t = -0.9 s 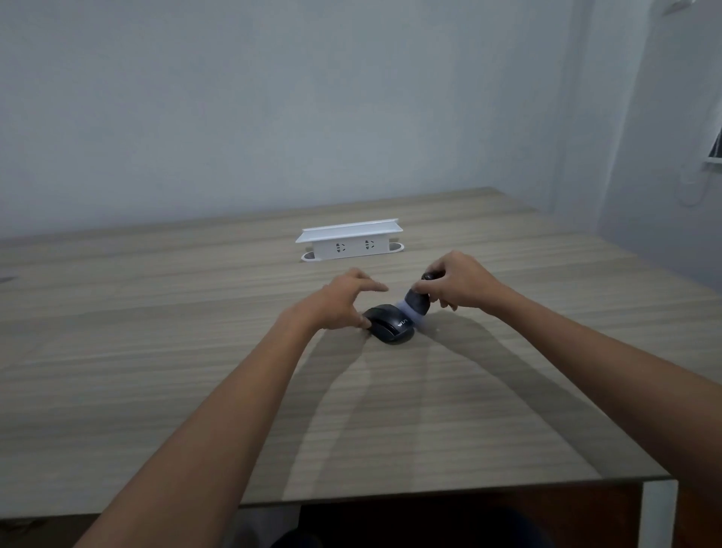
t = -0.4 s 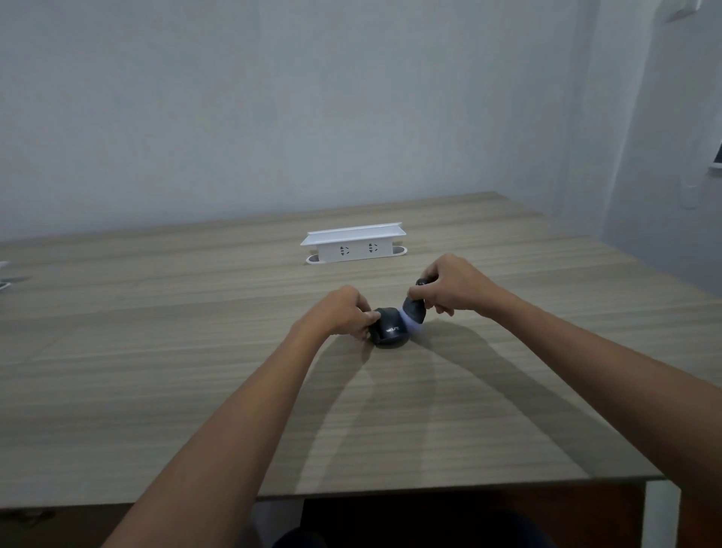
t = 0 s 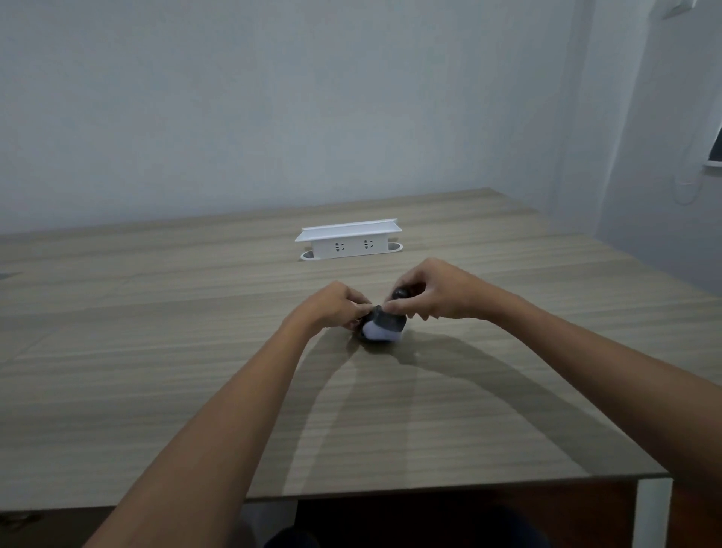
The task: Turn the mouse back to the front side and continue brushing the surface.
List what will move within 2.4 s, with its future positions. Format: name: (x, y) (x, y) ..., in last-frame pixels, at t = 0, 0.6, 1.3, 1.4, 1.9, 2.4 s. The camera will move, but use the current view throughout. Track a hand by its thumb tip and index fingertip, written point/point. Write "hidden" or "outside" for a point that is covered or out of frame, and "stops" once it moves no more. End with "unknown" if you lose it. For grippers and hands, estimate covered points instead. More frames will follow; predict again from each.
small black brush with pale bristles: (389, 318) (418, 308) (418, 309) (406, 319) (423, 306) (432, 293)
left hand: (368, 307)/(372, 313) (382, 311)/(383, 307) (382, 307)/(387, 304) (381, 307)/(387, 306) (381, 307)/(385, 303) (372, 301)/(377, 300)
right hand: (389, 305)/(394, 310) (416, 300)/(416, 303) (416, 311)/(411, 308) (407, 320)/(403, 317) (418, 309)/(414, 306) (431, 292)/(428, 290)

